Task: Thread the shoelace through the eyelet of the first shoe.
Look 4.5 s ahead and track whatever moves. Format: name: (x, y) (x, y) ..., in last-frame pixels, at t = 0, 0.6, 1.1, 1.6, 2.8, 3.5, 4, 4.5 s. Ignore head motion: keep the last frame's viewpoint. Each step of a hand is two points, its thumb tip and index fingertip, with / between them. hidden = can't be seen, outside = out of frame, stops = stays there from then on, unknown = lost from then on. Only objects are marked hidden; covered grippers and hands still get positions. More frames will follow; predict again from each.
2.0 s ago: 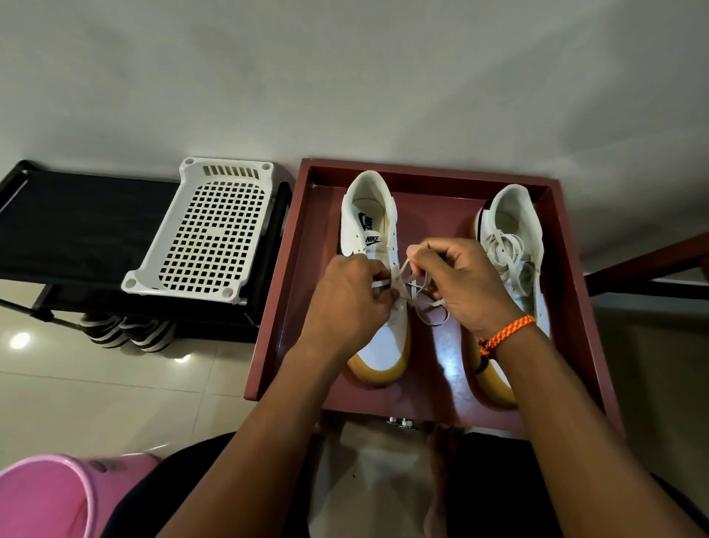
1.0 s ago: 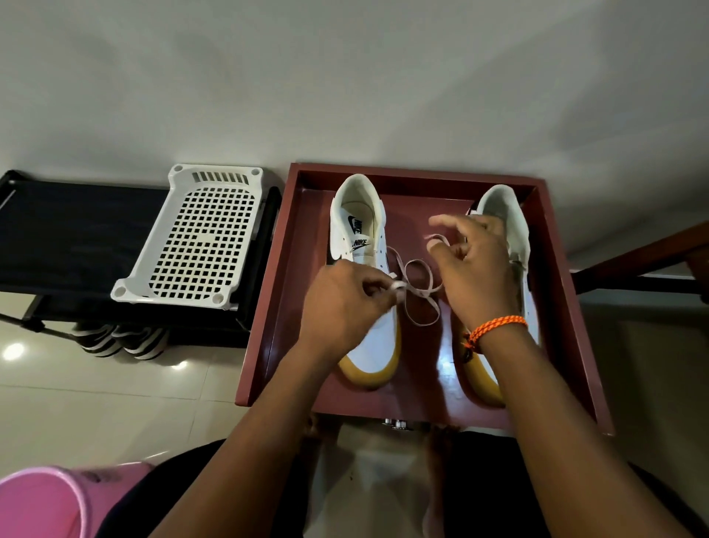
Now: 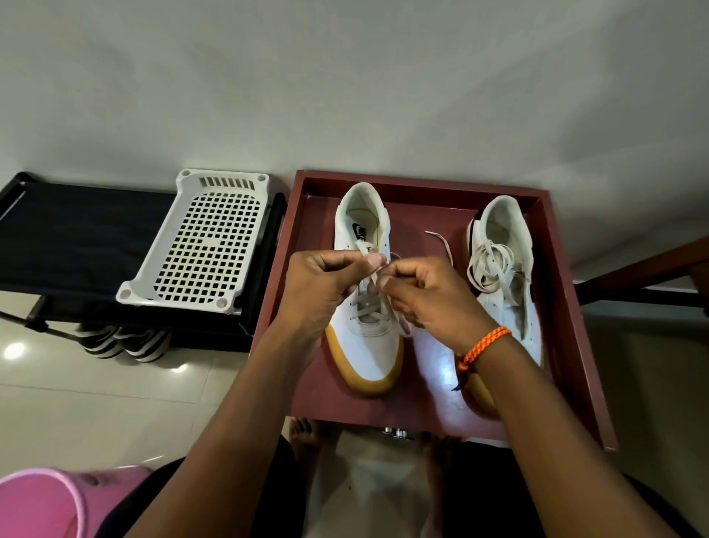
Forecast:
white shoelace: (374, 283) (369, 282) (377, 297) (369, 292) (360, 295) (358, 294) (354, 286) (364, 291)
left hand: (374, 259)/(376, 261) (368, 255)/(372, 255) (362, 252)/(370, 252) (368, 269)/(370, 274) (340, 282)/(345, 290) (348, 284)/(345, 290) (310, 241)/(318, 245) (352, 280)/(340, 299)
right hand: (384, 281)/(376, 292) (374, 282)/(362, 293) (409, 270)/(391, 272) (373, 262)/(367, 260) (364, 292)/(357, 288) (369, 290)/(361, 288) (365, 297)/(364, 299) (363, 301)/(366, 293)

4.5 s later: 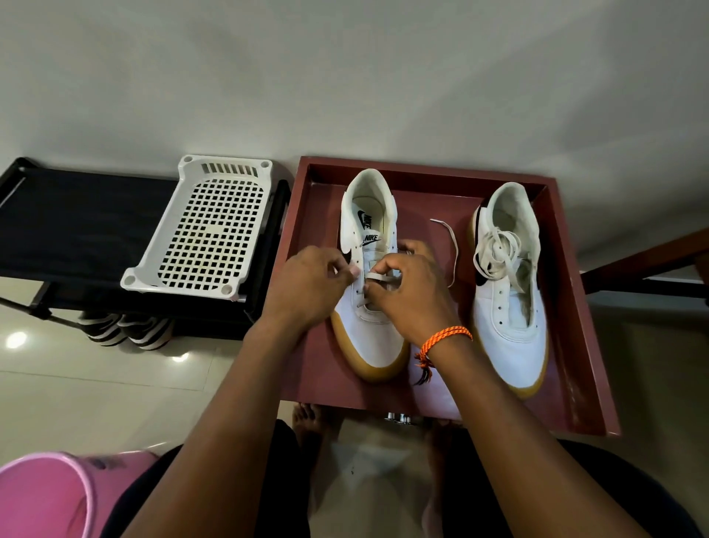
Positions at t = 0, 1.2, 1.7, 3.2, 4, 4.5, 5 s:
white shoelace: (370, 277) (354, 274) (359, 280) (373, 255) (383, 234) (369, 256) (376, 257)
left hand: (358, 266)/(346, 286) (342, 231)/(354, 251) (307, 204)/(313, 227) (356, 209)/(362, 243) (351, 219)/(349, 211) (303, 217)/(318, 214) (330, 249)/(355, 222)
right hand: (369, 288)/(372, 280) (368, 292)/(372, 286) (372, 290)/(372, 288) (407, 224)/(400, 215) (430, 204)/(414, 203) (406, 220)/(393, 223) (420, 230)/(415, 228)

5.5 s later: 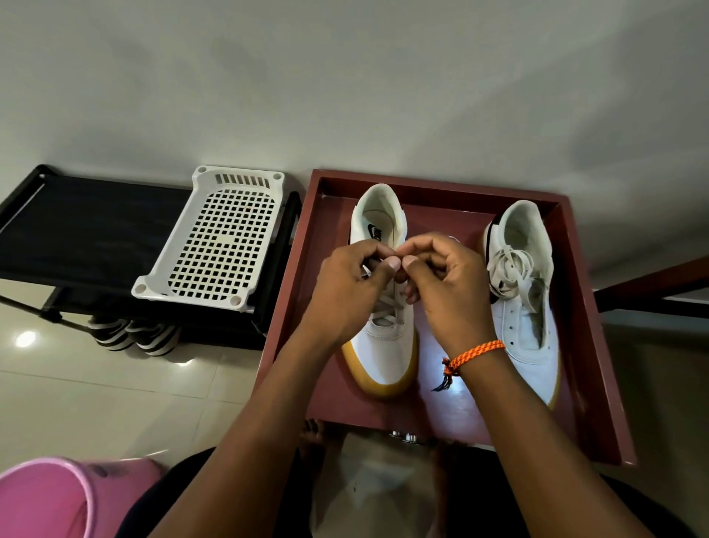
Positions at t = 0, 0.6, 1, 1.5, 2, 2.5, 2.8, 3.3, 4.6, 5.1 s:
white shoelace: (390, 283) (396, 286) (393, 288) (389, 293) (390, 293) (398, 287) (404, 284) (397, 286) (411, 274) (420, 286)
left hand: (392, 258)/(399, 265) (384, 265)/(378, 266) (385, 271)/(390, 277) (386, 279)/(391, 288) (403, 289)/(398, 294) (404, 293)/(396, 295) (403, 294)/(397, 293) (402, 296)/(397, 288) (404, 299)/(384, 277) (417, 308)/(413, 289)
right hand: (412, 262)/(400, 255) (420, 273)/(416, 253) (397, 282)/(404, 252) (402, 292)/(399, 265) (405, 286)/(404, 286) (416, 262)/(406, 256) (452, 230)/(448, 227) (412, 267)/(408, 274) (431, 245)/(427, 268) (451, 266)/(464, 231)

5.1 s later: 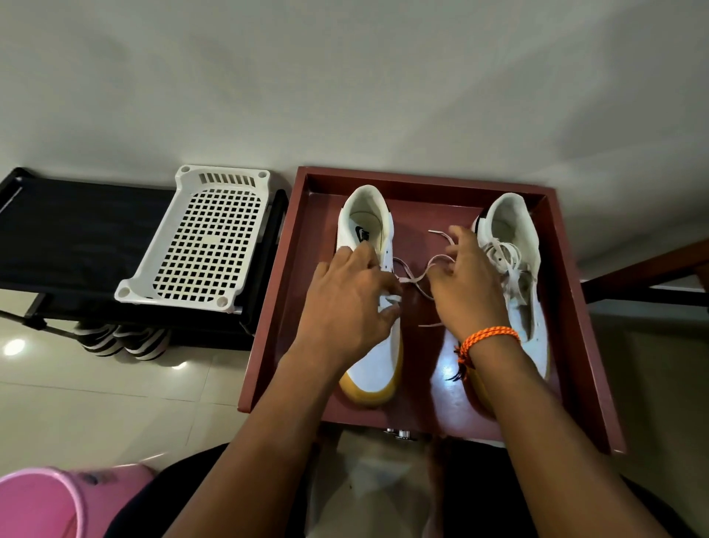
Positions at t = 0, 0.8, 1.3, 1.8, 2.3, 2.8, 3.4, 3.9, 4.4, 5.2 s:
white shoelace: (408, 282) (363, 282) (361, 282) (370, 289) (380, 298) (371, 298) (362, 290) stops
left hand: (405, 304)/(400, 285) (339, 232)/(346, 238) (356, 245)/(367, 246) (353, 231)/(365, 247) (348, 238)/(364, 252) (367, 255)/(376, 260) (337, 266)/(343, 273) (339, 272)/(342, 287) (337, 273)/(345, 286) (348, 271)/(346, 282)
right hand: (437, 262)/(450, 226) (377, 289)/(370, 287) (361, 271)/(352, 276) (388, 276)/(371, 277) (396, 301)/(390, 325) (375, 260)/(364, 245) (371, 273)/(373, 276) (373, 279)/(375, 283) (372, 281)/(368, 281) (372, 283)/(364, 279)

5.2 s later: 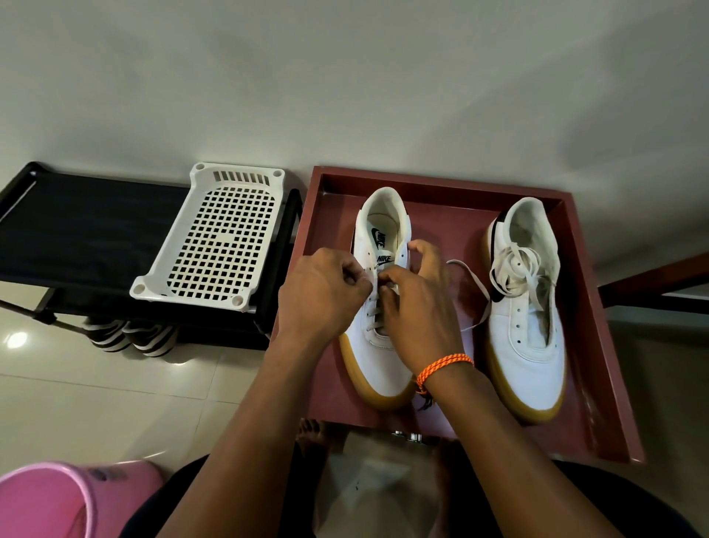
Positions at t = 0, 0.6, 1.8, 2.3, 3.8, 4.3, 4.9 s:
white shoelace: (374, 291) (376, 287) (385, 290) (375, 284) (407, 254) (387, 268) (394, 279)
left hand: (366, 273)/(364, 284) (323, 237)/(336, 235) (374, 281)/(361, 296) (343, 228)/(349, 246) (320, 202)/(343, 242) (317, 229)/(333, 234) (395, 254)/(398, 254)
right hand: (390, 285)/(382, 281) (390, 293)/(387, 282) (393, 288)/(389, 280) (391, 299)/(389, 282) (485, 214)/(481, 211) (457, 224)/(451, 222) (415, 253)/(412, 251)

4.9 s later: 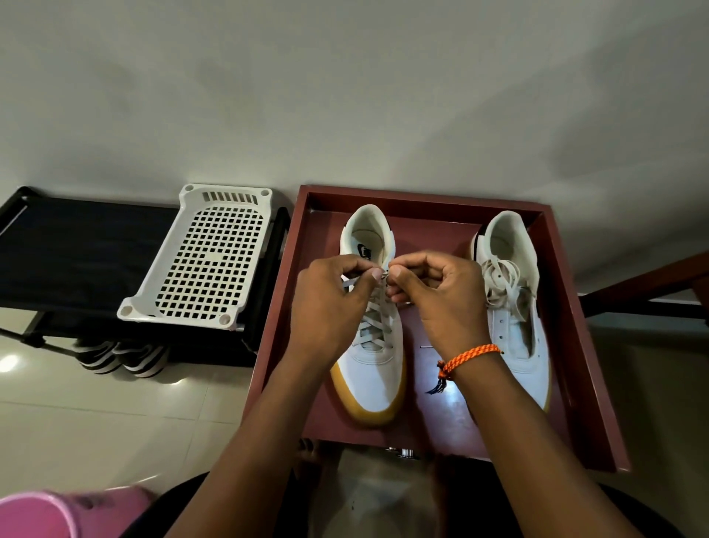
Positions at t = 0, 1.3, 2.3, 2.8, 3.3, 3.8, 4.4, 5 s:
white shoelace: (377, 294) (377, 310) (383, 308) (380, 312) (377, 312) (379, 305) (390, 296) (376, 301)
left hand: (376, 270)/(380, 269) (376, 288)/(379, 290) (374, 284)/(373, 282) (378, 285)/(377, 284) (377, 290)/(380, 290) (395, 293)/(388, 303) (394, 295)/(380, 294) (386, 303)/(379, 288)
right hand: (396, 268)/(393, 266) (376, 304)/(389, 292) (381, 309)/(391, 300) (382, 310)/(392, 300) (389, 300)/(387, 297) (401, 287)/(399, 293) (435, 241)/(427, 251) (388, 279)/(404, 307)

